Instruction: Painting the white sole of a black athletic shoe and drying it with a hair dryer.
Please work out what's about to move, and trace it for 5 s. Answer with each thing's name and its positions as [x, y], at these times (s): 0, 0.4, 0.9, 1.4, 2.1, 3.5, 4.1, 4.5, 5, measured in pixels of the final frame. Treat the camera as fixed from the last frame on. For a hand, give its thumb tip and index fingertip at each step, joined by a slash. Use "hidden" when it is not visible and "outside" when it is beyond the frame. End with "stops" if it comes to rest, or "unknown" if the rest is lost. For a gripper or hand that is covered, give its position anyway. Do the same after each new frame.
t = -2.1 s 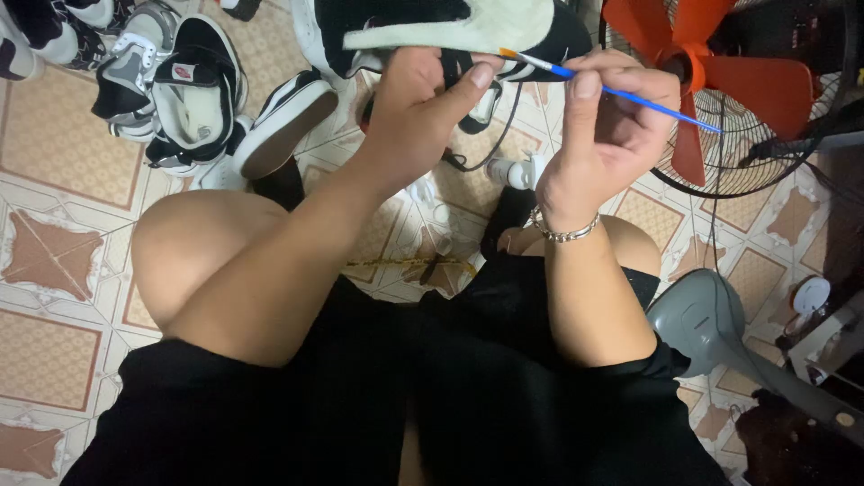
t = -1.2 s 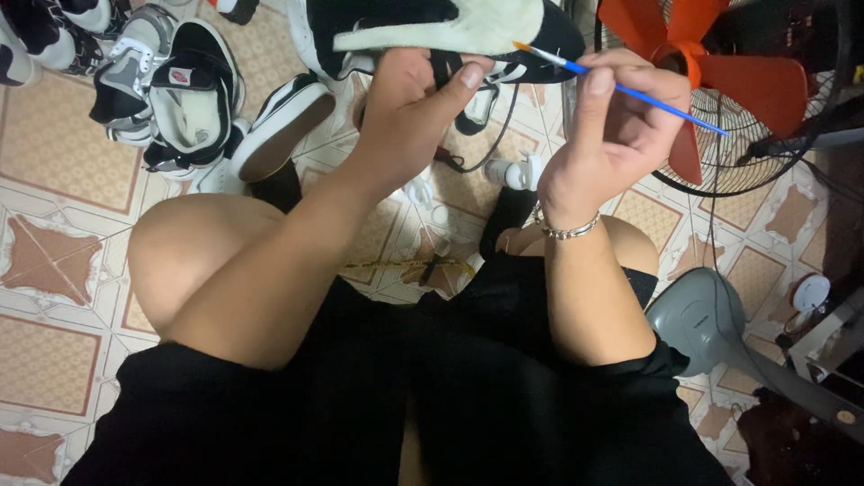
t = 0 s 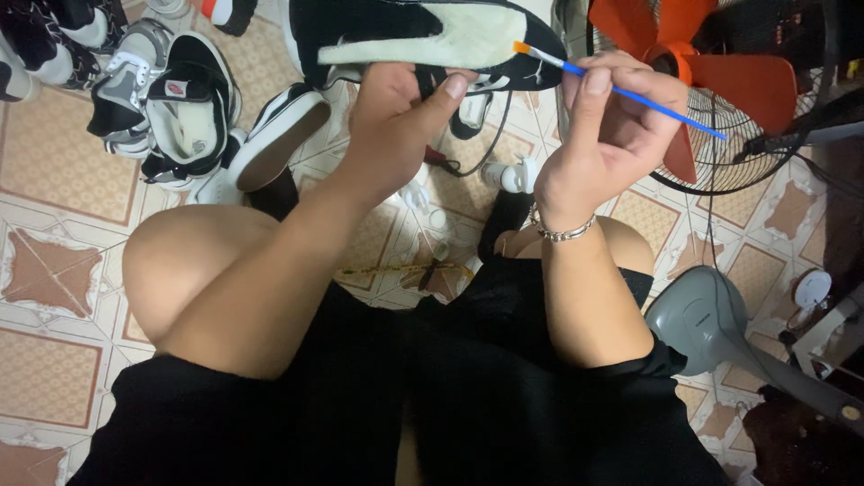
black athletic shoe with white side stripe: [425, 39] [428, 39] [426, 40] [425, 39] [424, 36] [426, 41] [427, 46] [424, 46] [427, 63]
blue-handled paintbrush: [618, 90] [623, 90] [603, 102] [597, 109] [612, 106] [609, 108] [598, 109] [600, 111] [623, 111]
left hand: [462, 83]/[478, 65] [463, 85]/[478, 71] [463, 88]/[478, 74] [463, 84]/[481, 72] [460, 84]/[472, 86] [459, 94]/[472, 88] [465, 102]/[464, 124] [461, 99]/[474, 100] [463, 107]/[483, 95]
right hand: [596, 76]/[624, 79] [605, 75]/[632, 79] [573, 82]/[602, 88] [565, 89]/[594, 96] [582, 85]/[611, 92] [584, 88]/[610, 95] [568, 86]/[592, 96] [572, 90]/[600, 101] [607, 94]/[633, 104]

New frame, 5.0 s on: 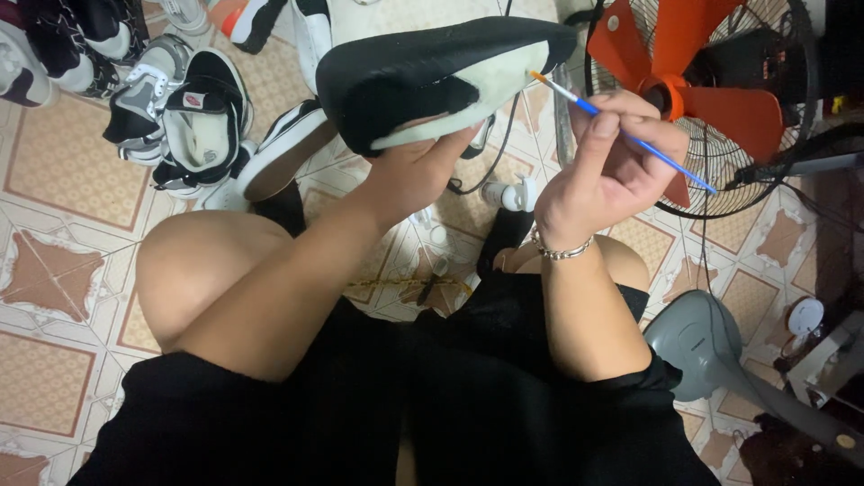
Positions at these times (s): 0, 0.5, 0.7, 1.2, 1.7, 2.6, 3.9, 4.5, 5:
black athletic shoe with white side stripe: [439, 84] [437, 83] [435, 87] [438, 91] [434, 94] [356, 62] [356, 83] [350, 49] [359, 22]
blue-handled paintbrush: [622, 132] [607, 143] [606, 151] [623, 141] [605, 147] hidden hidden hidden hidden
red and black hair dryer: [447, 176] [447, 176] [447, 176] [447, 176] [447, 176] [447, 176] [447, 176] [418, 124] [391, 77]
left hand: [472, 125]/[490, 114] [481, 132]/[494, 115] [480, 134]/[495, 121] [483, 139]/[496, 121] [482, 141]/[495, 125] [377, 79]/[381, 69] [362, 92]/[368, 74] [369, 68]/[377, 75] [386, 53]/[393, 32]
right hand: [608, 116]/[632, 126] [588, 122]/[613, 132] [589, 133]/[612, 140] [610, 123]/[631, 133] [584, 126]/[608, 136] [452, 158]/[461, 156] outside [389, 162]/[395, 139] [462, 92]/[456, 64]

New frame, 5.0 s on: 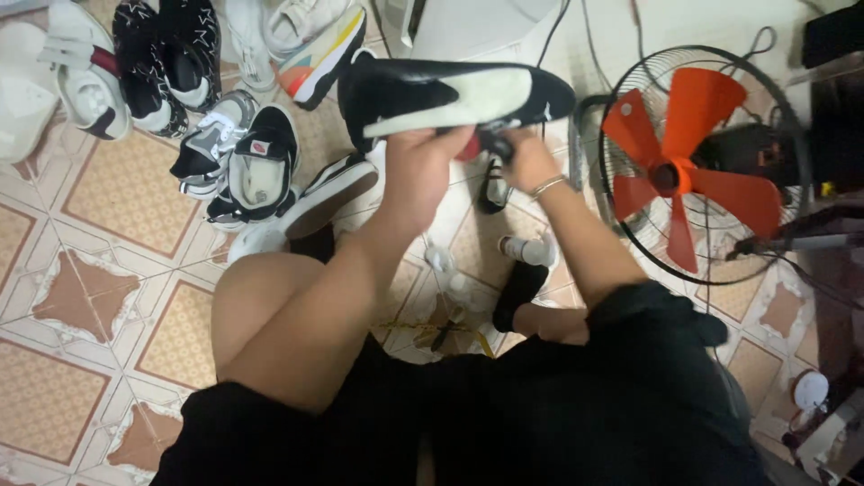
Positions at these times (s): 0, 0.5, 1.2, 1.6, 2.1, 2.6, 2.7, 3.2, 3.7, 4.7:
black athletic shoe with white side stripe: [452, 99] [432, 66] [443, 73] [445, 76] [447, 80] [445, 79] [445, 79] [443, 75] [441, 74] [434, 68]
red and black hair dryer: [479, 143] [795, 282] outside [858, 396] [858, 395] outside outside [838, 348] [816, 327] [733, 229]
left hand: [470, 124]/[478, 109] [478, 94]/[470, 68] [492, 103]/[487, 80] [494, 108]/[491, 84] [493, 110]/[491, 86] [491, 107]/[488, 85] [491, 108]/[488, 85] [490, 107]/[488, 87] [484, 108]/[482, 87] [480, 104]/[474, 85]
right hand: [506, 162]/[503, 138] [653, 190]/[680, 177] [642, 240]/[642, 248] [641, 241]/[641, 245] [641, 245]/[655, 234] [652, 242]/[654, 237] [652, 243]/[656, 235] [650, 241]/[654, 240] [648, 240]/[654, 237] [617, 218]/[631, 217]

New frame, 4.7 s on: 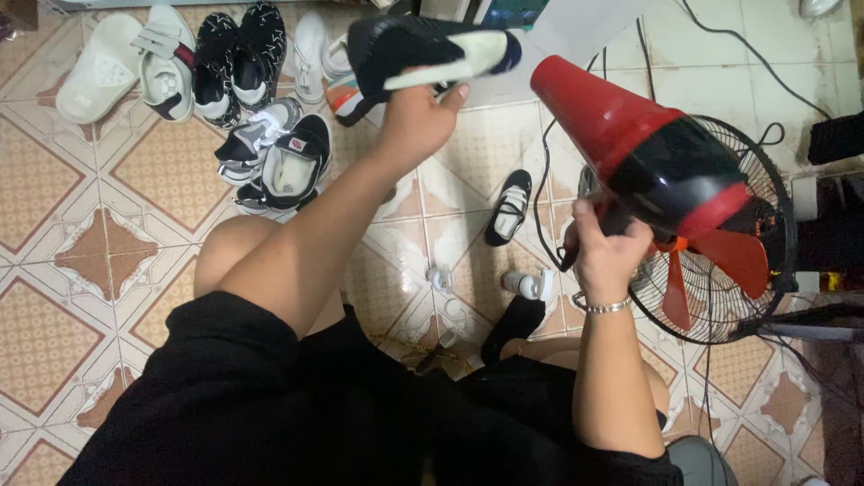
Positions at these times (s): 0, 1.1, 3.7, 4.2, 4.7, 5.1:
black athletic shoe with white side stripe: [429, 54] [420, 40] [427, 70] [429, 72] [440, 61] [465, 96]
red and black hair dryer: [645, 151] [383, 153] stops
left hand: [467, 89]/[463, 73] [453, 80]/[452, 50] [462, 113]/[458, 68] [463, 115]/[460, 67] [475, 111]/[475, 65] [485, 144]/[490, 108]
right hand: [583, 202]/[595, 202] [529, 85]/[531, 80] unknown

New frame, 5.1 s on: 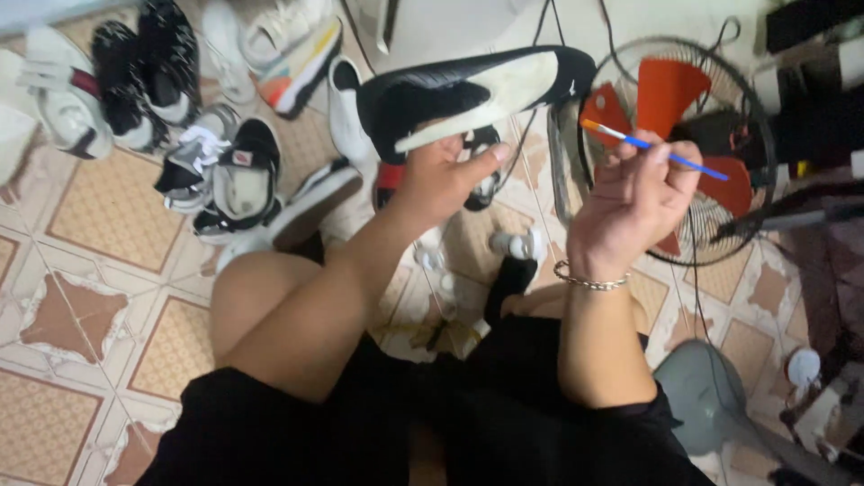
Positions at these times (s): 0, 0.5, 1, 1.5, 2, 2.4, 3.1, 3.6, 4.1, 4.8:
black athletic shoe with white side stripe: [470, 97] [472, 108] [453, 123] [453, 127] [454, 127] [448, 130] [446, 130] [444, 130] [446, 129] [451, 125]
blue-handled paintbrush: [653, 150] [606, 177] [582, 188] [559, 186] [566, 182] [558, 185] [582, 178] [567, 179] [547, 201] [545, 207]
left hand: [503, 150]/[501, 105] [518, 155]/[516, 126] [520, 148]/[510, 100] [517, 150]/[512, 108] [519, 153]/[512, 107] [512, 156]/[509, 112] [515, 156]/[503, 110] [515, 159]/[505, 114] [512, 161]/[505, 121] [513, 162]/[507, 142]
right hand: [666, 147]/[671, 143] [603, 171]/[622, 184] [573, 180]/[600, 190] [551, 178]/[578, 186] [559, 171]/[583, 182] [552, 173]/[576, 182] [576, 164]/[596, 176] [569, 166]/[588, 176] [539, 185]/[566, 197] [535, 194]/[561, 206]

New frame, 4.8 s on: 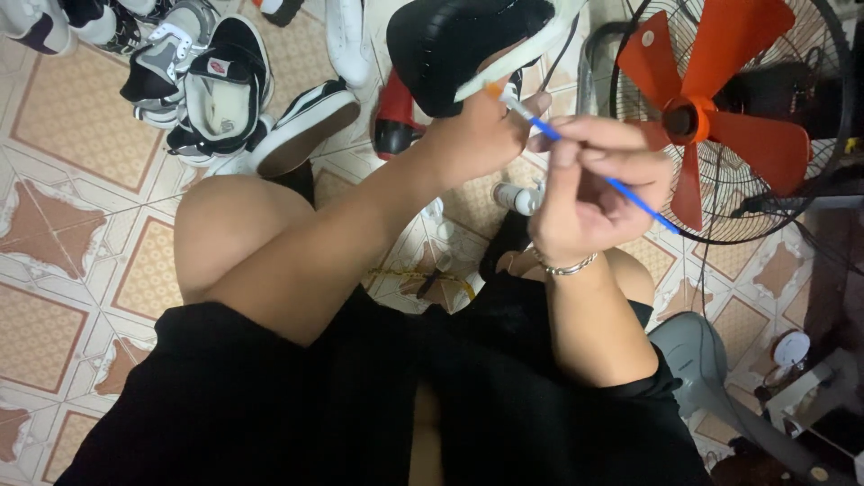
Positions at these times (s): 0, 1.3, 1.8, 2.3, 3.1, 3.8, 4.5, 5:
black athletic shoe with white side stripe: [475, 49] outside outside outside outside outside outside outside
blue-handled paintbrush: [582, 158] outside hidden hidden hidden hidden hidden hidden
red and black hair dryer: [396, 119] [396, 119] [396, 119] [396, 119] [571, 128] [771, 138] [763, 113] [773, 113]
left hand: [543, 102]/[538, 77] [522, 64]/outside [514, 67]/outside [509, 53]/outside [500, 9]/[507, 7] outside outside outside
right hand: [572, 141]/[602, 159] outside unknown

